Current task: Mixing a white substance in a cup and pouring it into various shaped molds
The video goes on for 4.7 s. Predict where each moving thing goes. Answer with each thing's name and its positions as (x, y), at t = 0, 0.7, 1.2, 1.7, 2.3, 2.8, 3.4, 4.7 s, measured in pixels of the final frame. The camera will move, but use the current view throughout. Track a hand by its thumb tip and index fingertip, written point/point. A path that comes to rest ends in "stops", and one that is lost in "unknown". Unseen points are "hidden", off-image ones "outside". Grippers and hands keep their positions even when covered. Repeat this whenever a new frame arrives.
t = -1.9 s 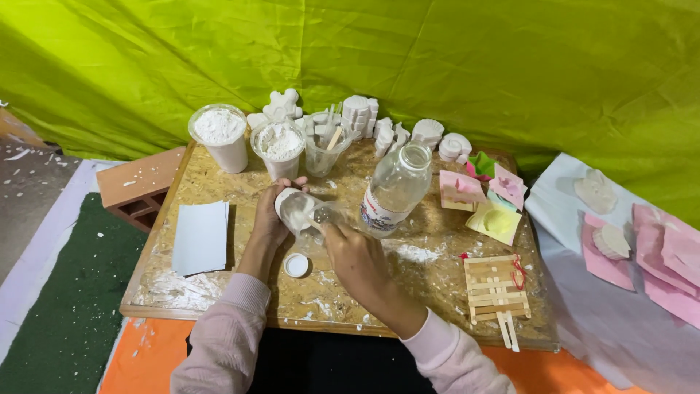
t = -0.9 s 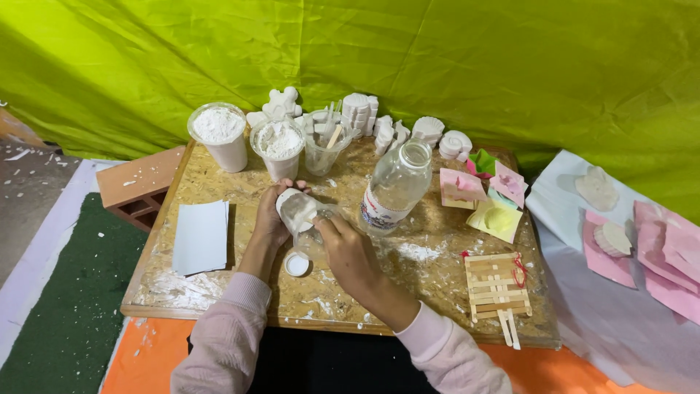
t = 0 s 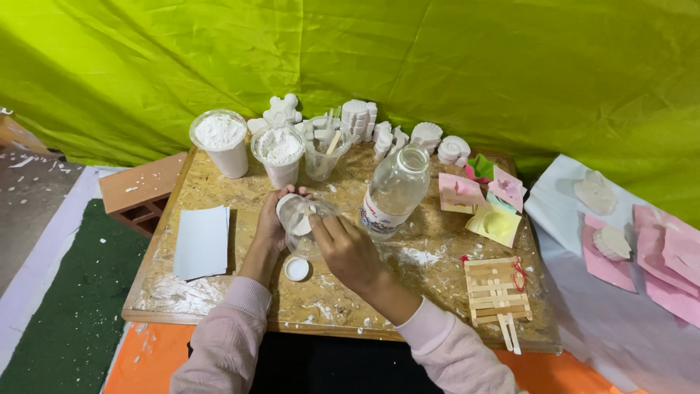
clear plastic mixing cup: (303, 220) (300, 218) (302, 219) (303, 217) (300, 218) (300, 218) (303, 216) (310, 207)
wooden stirring stick: (312, 212) (301, 219) (307, 216) (313, 218) (311, 216) (306, 213) (312, 225) (324, 219)
right hand: (317, 224)/(313, 217) (305, 225)/(303, 219) (313, 224)/(311, 214) (330, 222)/(323, 212) (317, 220)/(311, 216) (311, 225)/(312, 216) (321, 233)/(314, 224) (366, 216)/(410, 169)

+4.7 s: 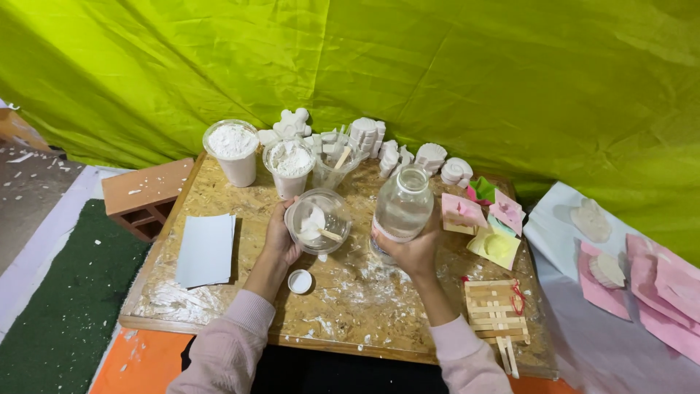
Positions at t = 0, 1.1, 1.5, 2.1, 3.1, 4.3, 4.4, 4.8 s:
clear plastic mixing cup: (316, 221) (324, 211) (324, 212) (326, 211) (315, 239) (311, 234) (310, 234) (314, 229)
wooden stirring stick: (329, 234) (344, 225) (343, 225) (343, 224) (333, 251) (309, 243) (305, 229) (307, 237)
right hand: (374, 234)/(419, 192) (387, 257)/(408, 193) (392, 255)/(407, 191) (387, 258)/(406, 193) (372, 225)/(409, 191) (317, 245)/(316, 244) (317, 233)/(312, 229) (319, 236)/(315, 235)

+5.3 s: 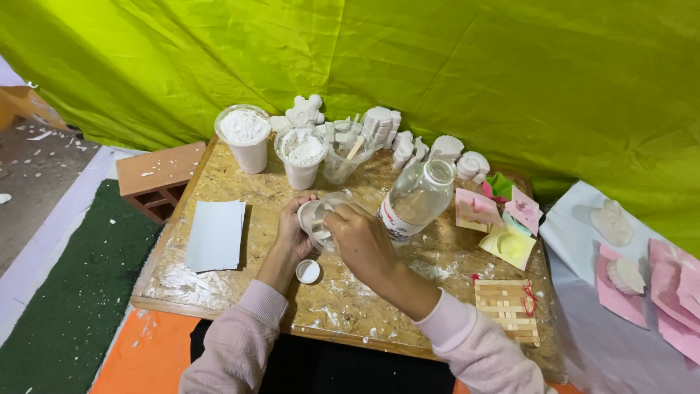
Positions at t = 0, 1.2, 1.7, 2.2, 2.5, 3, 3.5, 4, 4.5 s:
wooden stirring stick: (320, 222) (327, 228) (325, 220) (334, 212) (330, 232) (334, 220) (322, 225) (322, 235) (332, 224)
right hand: (329, 218)/(327, 219) (339, 226)/(336, 227) (332, 216)/(330, 216) (343, 212)/(340, 211) (343, 231)/(339, 235) (344, 223)/(345, 222) (336, 229)/(332, 229) (335, 243)/(332, 238) (348, 231)/(344, 227)

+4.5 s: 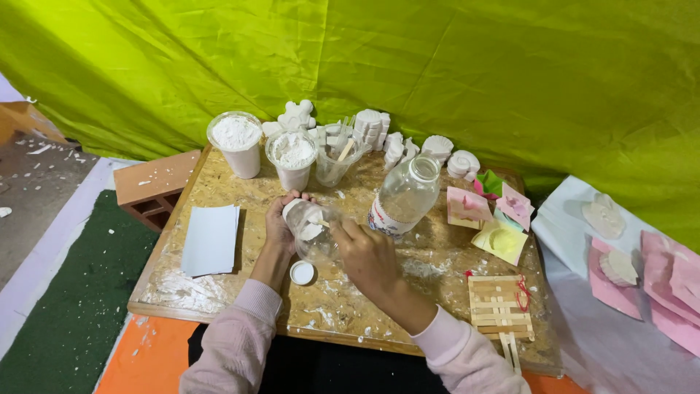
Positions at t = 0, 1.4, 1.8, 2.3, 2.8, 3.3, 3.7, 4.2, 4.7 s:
wooden stirring stick: (323, 222) (321, 230) (318, 226) (319, 212) (305, 225) (317, 221) (316, 217) (317, 212) (309, 220)
right hand: (338, 229)/(335, 225) (340, 237)/(329, 229) (330, 232)/(326, 229) (331, 220)/(326, 213) (318, 227)/(313, 224) (335, 225)/(331, 224) (336, 218)/(329, 212) (331, 219)/(324, 213) (322, 228)/(316, 223)

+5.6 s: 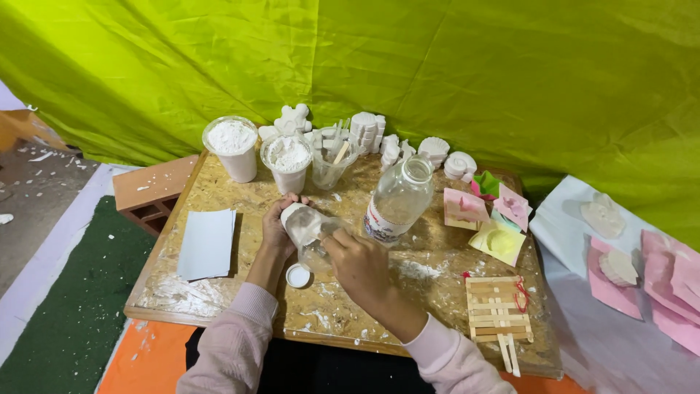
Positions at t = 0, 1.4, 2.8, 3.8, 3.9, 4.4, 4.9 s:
wooden stirring stick: (317, 236) (314, 243) (310, 221) (310, 230) (317, 215) (321, 217) (325, 213)
right hand: (333, 246)/(328, 240) (332, 249)/(326, 245) (322, 232)/(314, 223) (329, 236)/(322, 230) (330, 221)/(323, 216) (336, 222)/(332, 220) (335, 220)/(331, 216)

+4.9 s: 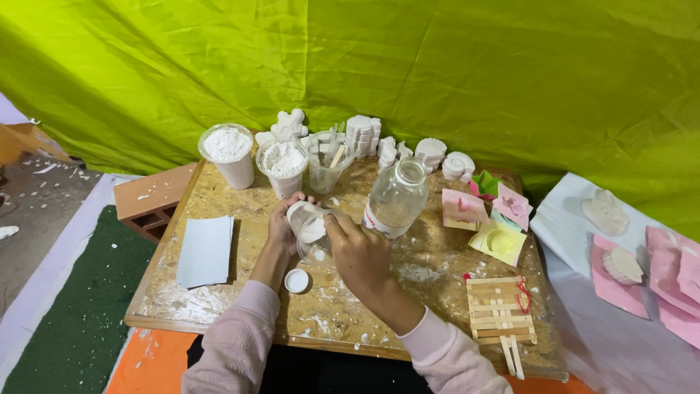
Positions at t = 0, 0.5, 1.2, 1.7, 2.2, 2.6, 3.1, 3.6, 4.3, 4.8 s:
wooden stirring stick: (322, 216) (322, 236) (315, 220) (311, 234) (321, 216) (317, 218) (308, 224) (319, 226) (314, 219) (318, 229)
right hand: (332, 222)/(327, 218) (334, 243)/(331, 240) (328, 232)/(323, 224) (327, 241)/(321, 237) (335, 224)/(328, 218) (331, 223)/(326, 219) (321, 233)/(317, 227) (338, 231)/(332, 229) (326, 229)/(317, 221) (333, 233)/(326, 229)

